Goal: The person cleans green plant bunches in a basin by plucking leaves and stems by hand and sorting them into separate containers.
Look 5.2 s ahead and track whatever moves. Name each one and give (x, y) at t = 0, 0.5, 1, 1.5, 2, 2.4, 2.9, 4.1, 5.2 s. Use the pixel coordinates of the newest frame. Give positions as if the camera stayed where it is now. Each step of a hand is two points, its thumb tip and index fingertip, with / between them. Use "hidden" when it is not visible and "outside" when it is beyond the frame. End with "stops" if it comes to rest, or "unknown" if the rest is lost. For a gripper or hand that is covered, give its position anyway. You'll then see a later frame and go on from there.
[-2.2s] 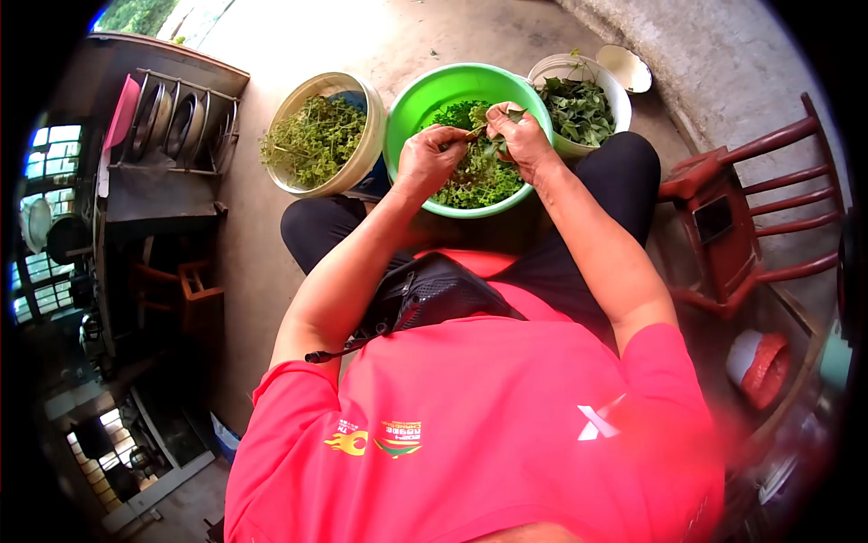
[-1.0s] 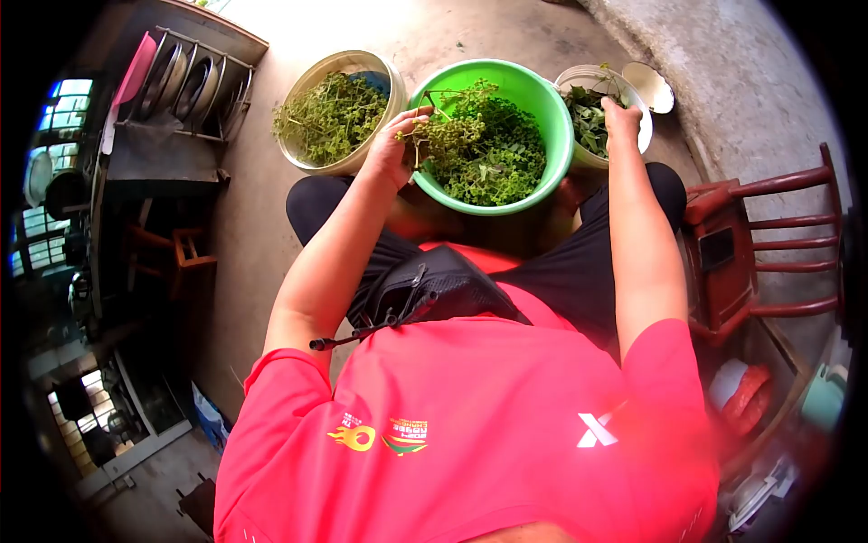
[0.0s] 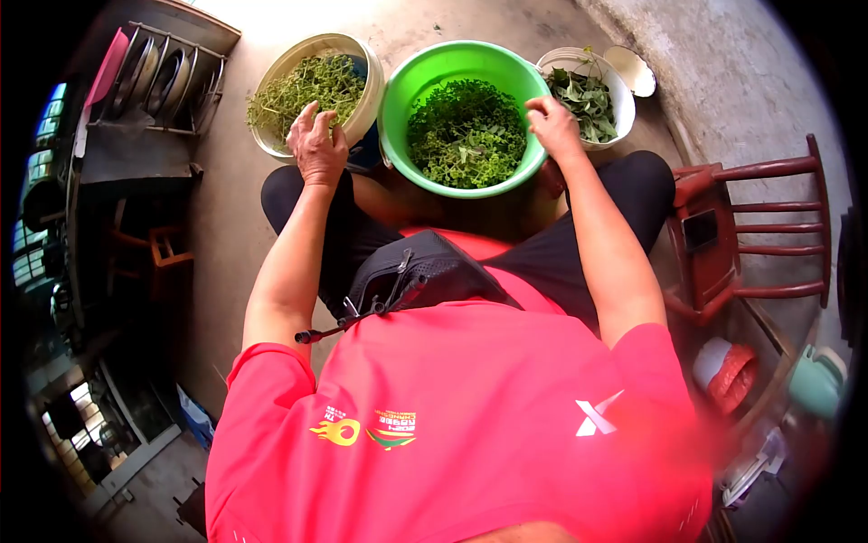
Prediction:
green plastic basin: (465, 119) (467, 119) (474, 136) stops
large bunch of green berry sprigs: hidden hidden hidden hidden (462, 153) (456, 128) (442, 128) (469, 145) (450, 149)
left hand: (335, 125)/(332, 113) (391, 162)/(398, 155) (399, 165)/(403, 161) (400, 162)/(406, 157) (402, 161)/(406, 156) (422, 111)/(419, 113) (437, 128)/(410, 99) (456, 140)/(442, 100) (424, 120)/(423, 107)
right hand: (533, 112)/(529, 106) (456, 185)/(463, 174) (488, 223)/(474, 213) (456, 197)/(433, 184) (480, 159)/(485, 145) (476, 155)/(478, 136) (466, 156)/(465, 139) (502, 120)/(502, 114) (472, 140)/(473, 132)

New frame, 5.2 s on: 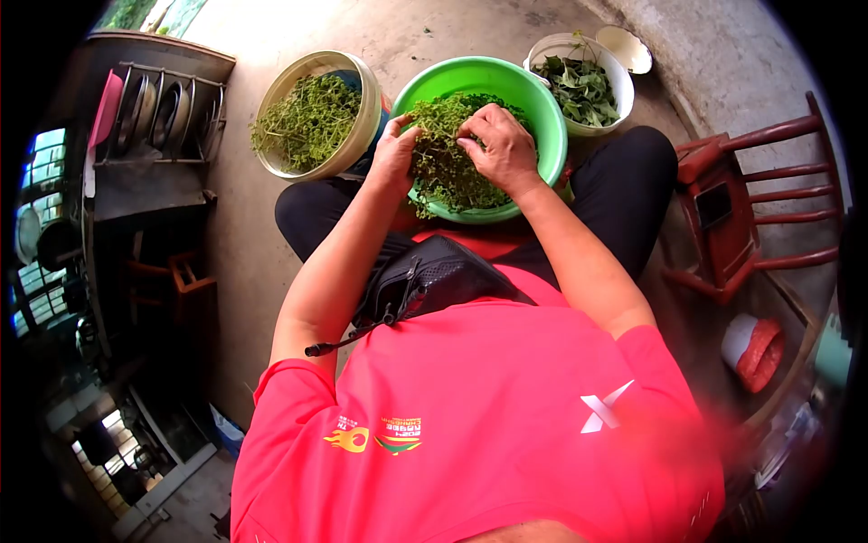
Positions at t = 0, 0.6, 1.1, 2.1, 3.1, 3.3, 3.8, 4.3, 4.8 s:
large bunch of green berry sprigs: (449, 152) (436, 129) (444, 122) (419, 121) (348, 81) (252, 71) (293, 115) (299, 119) hidden
single green leaf: hidden hidden hidden hidden (501, 112) (500, 114) (496, 124) (493, 131) (498, 134)
left hand: (420, 127)/(418, 113) (381, 106)/(398, 103) (399, 118)/(405, 103) (364, 121)/(379, 102) (287, 107)/(310, 82) (212, 109)/(225, 80) (300, 122)/(286, 107) (314, 104)/(307, 97) (307, 153)/(307, 146)
right hand: (469, 141)/(469, 133) (503, 142)/(504, 142) (490, 122)/(493, 122) (501, 118)/(484, 114) (496, 123)/(502, 134) (494, 123)/(504, 135) (491, 131)/(502, 143) (489, 138)/(499, 148) (492, 140)/(503, 150)

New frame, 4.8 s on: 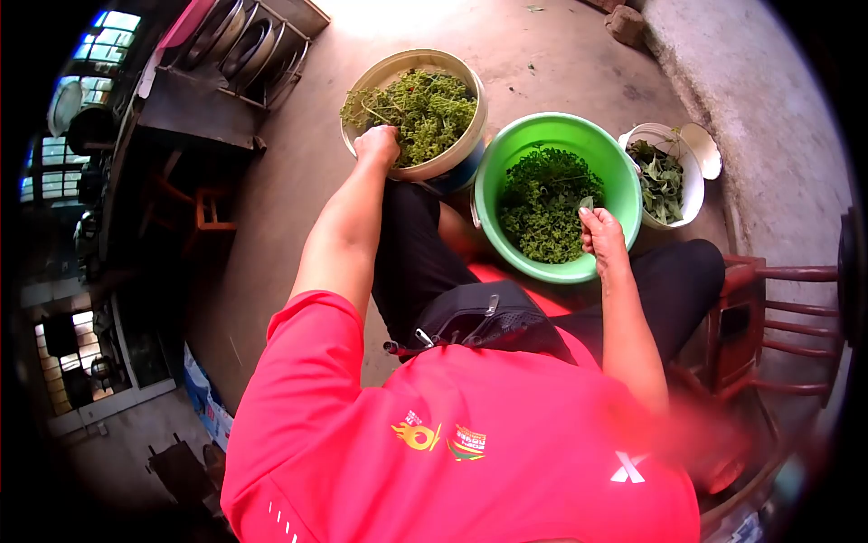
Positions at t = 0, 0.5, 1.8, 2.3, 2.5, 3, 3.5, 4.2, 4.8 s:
small bunch of green berry sprigs: hidden hidden hidden hidden hidden (546, 199) (538, 182) (480, 149) (397, 129)
left hand: (393, 146)/(394, 139) (402, 134)/(403, 136) (410, 153)/(413, 148) (413, 160)/(418, 155) (409, 162)/(414, 156) (443, 169)/(446, 164) (530, 169)/(549, 186) (460, 143)/(481, 137) (400, 148)/(380, 127)
right hand: (581, 208)/(586, 220) (577, 203)/(580, 216) (592, 182)/(595, 166) (530, 202)/(530, 167) (524, 196)/(531, 158) (559, 197)/(563, 191) (535, 218)/(537, 208) (593, 217)/(586, 212) (593, 210)/(589, 204)

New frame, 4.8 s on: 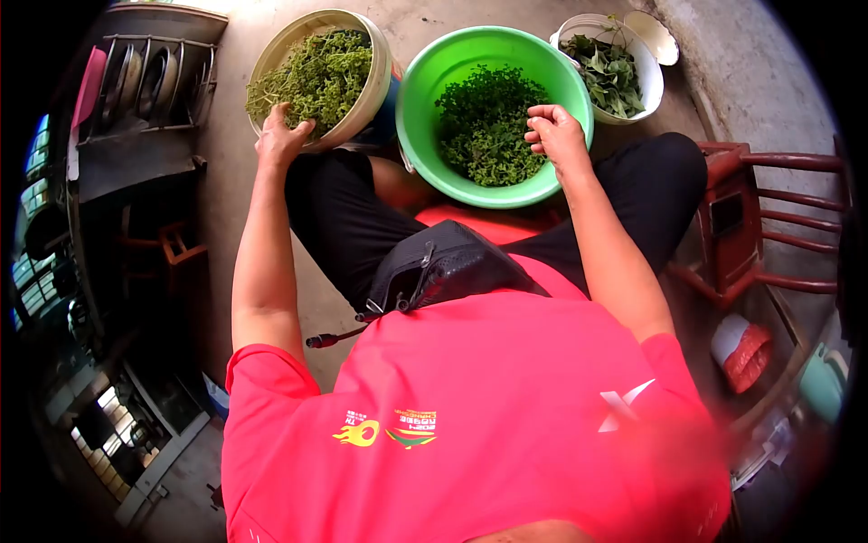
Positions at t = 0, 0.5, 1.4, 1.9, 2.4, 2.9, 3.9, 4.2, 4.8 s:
leafy bunch of green berry sprigs: hidden hidden (494, 120) (493, 124) (496, 137) (488, 140) (443, 99) stops
left hand: (309, 121)/(285, 107) (311, 141)/(309, 126) (486, 140)/(474, 87) (480, 130)/(466, 104) (474, 135)/(470, 112) (469, 137)/(469, 114) (407, 93)/(426, 85) (415, 93)/(440, 85) (405, 88)/(415, 88)
right hand: (532, 120)/(527, 115) (480, 170)/(462, 159) (519, 100)/(512, 96) (515, 85)/(515, 73) (507, 97)/(509, 90) (501, 95)/(498, 100) (489, 107)/(479, 100) (477, 109)/(479, 113) (547, 64)/(535, 74)

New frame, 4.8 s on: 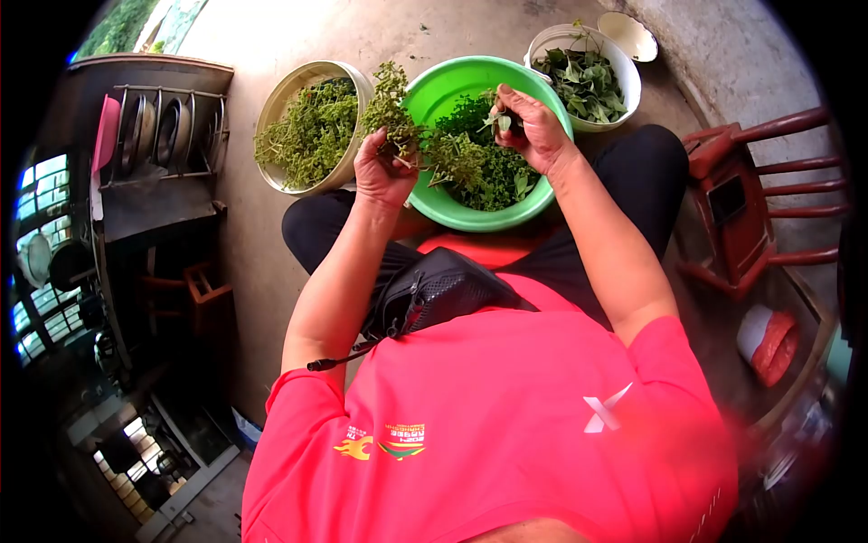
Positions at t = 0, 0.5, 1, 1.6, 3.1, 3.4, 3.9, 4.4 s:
leafy bunch of green berry sprigs: (419, 132) (423, 133) (431, 138) (437, 138) (449, 140) (447, 134) (449, 134) (435, 136)
handful of plucked leaves: (499, 121) (480, 136) (481, 136) (474, 151) (500, 99) (523, 74) (482, 128) hidden
left hand: (381, 130)/(391, 128) (390, 131)/(410, 130) (399, 132)/(418, 132) (412, 133)/(414, 136) (445, 131)/(437, 126) (438, 133)/(429, 129) (441, 132)/(433, 127) (405, 121)/(400, 131)
right hand: (504, 85)/(495, 97) (475, 105)/(469, 117) (465, 115)/(464, 111) (460, 141)/(455, 141) (510, 85)/(496, 92) (530, 68)/(519, 74) (474, 137)/(486, 136) (596, 62)/(614, 50)

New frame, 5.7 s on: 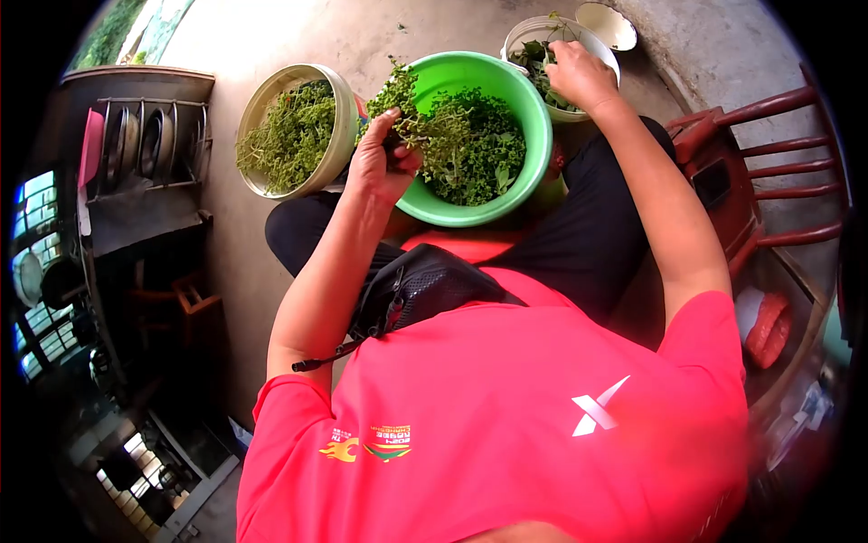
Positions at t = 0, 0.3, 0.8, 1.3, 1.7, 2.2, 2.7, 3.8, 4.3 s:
leafy bunch of green berry sprigs: (418, 119) (422, 118) (413, 104) (415, 123) (422, 134) (434, 137) (436, 143) (444, 140) (433, 127)
left hand: (396, 111)/(392, 119) (380, 101)/(385, 114) (390, 119)/(398, 107) (399, 142)/(397, 125) (402, 146)/(407, 136) (411, 151)/(417, 142) (410, 149)/(418, 139) (415, 146)/(428, 135) (409, 135)/(413, 132)
right hand: (554, 69)/(560, 51) (463, 168)/(471, 147) (458, 134)/(456, 113) (477, 97)/(475, 90) (460, 106)/(452, 104) (458, 105)/(456, 115) (456, 120)/(456, 111) (465, 107)/(468, 103) (548, 74)/(542, 78)

